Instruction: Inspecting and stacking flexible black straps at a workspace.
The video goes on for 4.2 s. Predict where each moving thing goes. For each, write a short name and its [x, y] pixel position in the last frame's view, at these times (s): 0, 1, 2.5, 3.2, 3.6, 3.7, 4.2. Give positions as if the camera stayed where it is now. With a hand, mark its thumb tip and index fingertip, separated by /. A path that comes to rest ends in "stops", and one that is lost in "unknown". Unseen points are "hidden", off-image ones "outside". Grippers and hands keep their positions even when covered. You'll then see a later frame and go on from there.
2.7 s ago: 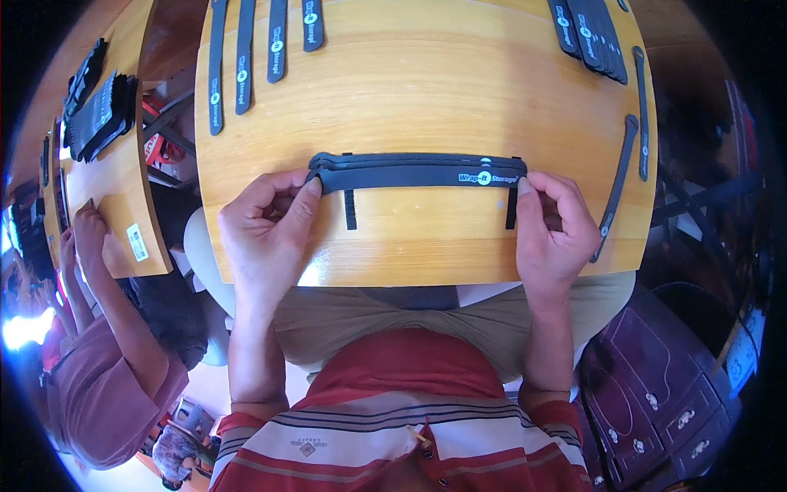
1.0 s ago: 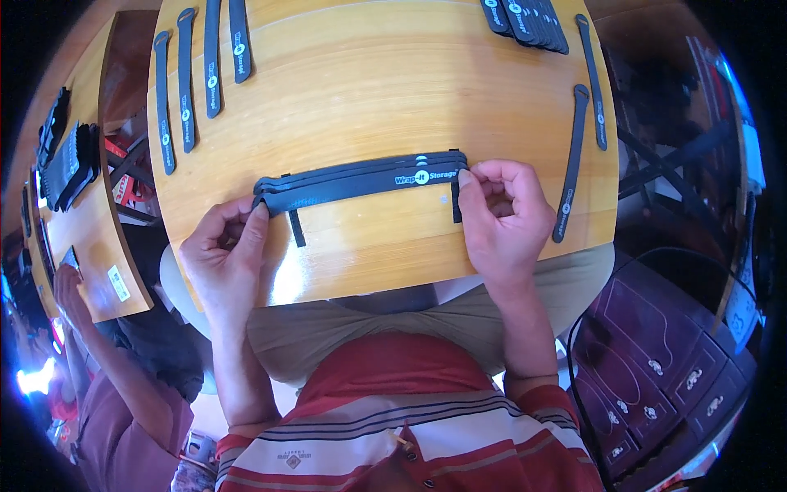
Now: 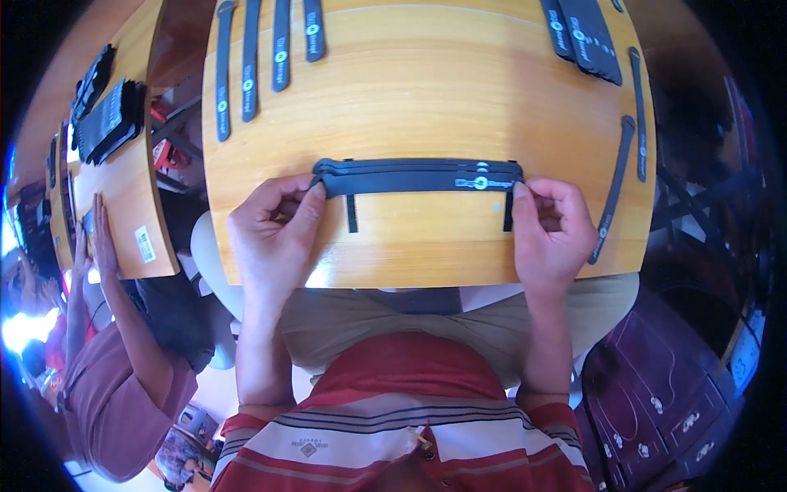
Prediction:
black strap with white logo: [616, 188] [616, 188] [616, 188] [595, 222] [449, 319] [438, 341] [432, 275]
left hand: [316, 191]/[314, 184] [320, 188]/[315, 183] [304, 213]/[316, 168] [374, 296]/[364, 272] [487, 333]/[507, 314] [464, 338]/[485, 313] [358, 302]/[368, 288]
right hand: [520, 186]/[530, 187] [521, 188]/[526, 187] [462, 224]/[498, 162] [560, 293]/[571, 285] [485, 382]/[489, 392] [495, 374]/[500, 384] [521, 281]/[530, 272]

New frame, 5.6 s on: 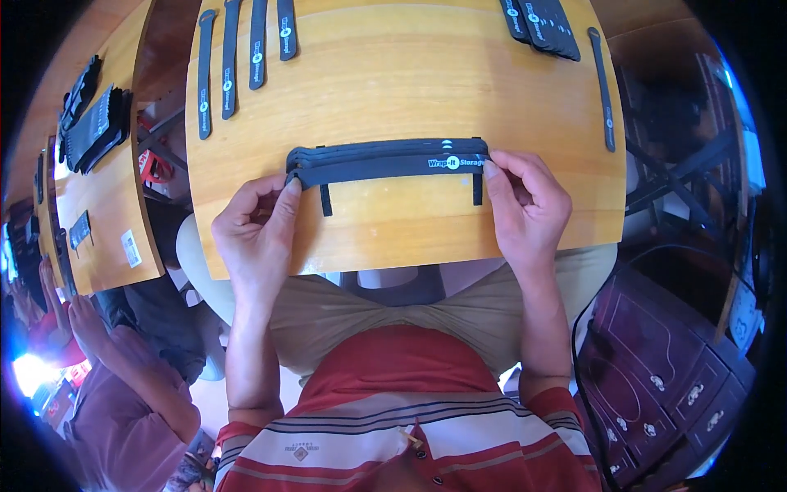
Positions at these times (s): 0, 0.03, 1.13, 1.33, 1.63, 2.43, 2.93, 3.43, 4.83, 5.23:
left hand: [292, 185]/[290, 182] [291, 185]/[290, 182] [297, 187]/[292, 182] [297, 187]/[293, 182] [292, 187]/[289, 182] [289, 186]/[284, 181] [288, 187]/[283, 182] [289, 187]/[285, 182] [295, 187]/[290, 182] [298, 188]/[308, 169]
right hand: [490, 166]/[493, 157] [491, 167]/[492, 157] [495, 170]/[495, 156] [494, 171]/[495, 157] [493, 170]/[493, 159] [485, 169]/[495, 167] [486, 172]/[496, 173] [487, 169]/[495, 173] [489, 170]/[495, 172] [487, 162]/[494, 164]

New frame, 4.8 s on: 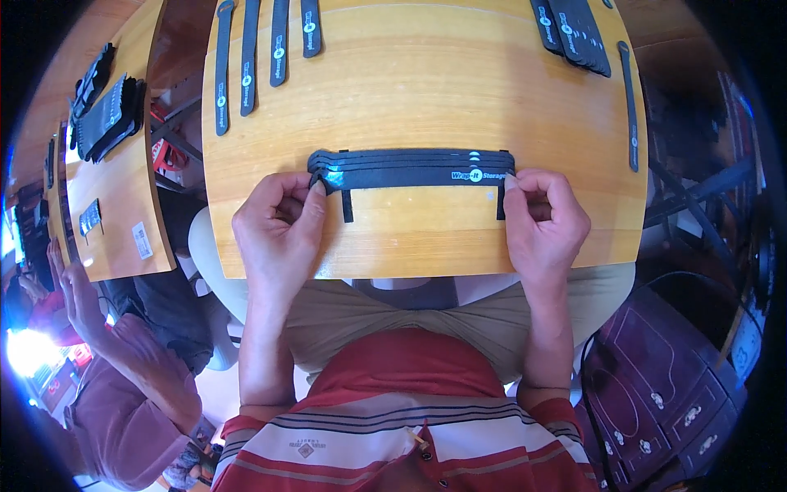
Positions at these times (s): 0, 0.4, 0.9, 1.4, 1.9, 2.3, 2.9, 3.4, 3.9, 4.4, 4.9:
black strap with white logo: [412, 177] [412, 172] stops
black strap with white logo: [631, 105] [631, 105] [631, 105] [631, 105] [628, 118] [631, 157] [648, 190] [483, 352] [428, 375] [416, 246] [405, 184]
left hand: [316, 188]/[310, 182] [319, 190]/[330, 171] [331, 210]/[333, 166] [321, 214]/[308, 169] [314, 238]/[295, 215] [408, 305]/[411, 294] [452, 325]/[457, 306] [447, 347]/[463, 330] [424, 361]/[425, 349] [335, 272]/[348, 253] [317, 205]/[314, 185]
right hand: [515, 183]/[520, 187] [513, 176]/[521, 178] [373, 227]/[388, 159] [613, 160]/[625, 157] [632, 169]/[635, 168] [632, 215]/[637, 213] [639, 240]/[640, 239] [491, 375]/[499, 375] [486, 373]/[482, 377] [531, 236]/[529, 221] [517, 187]/[517, 170]

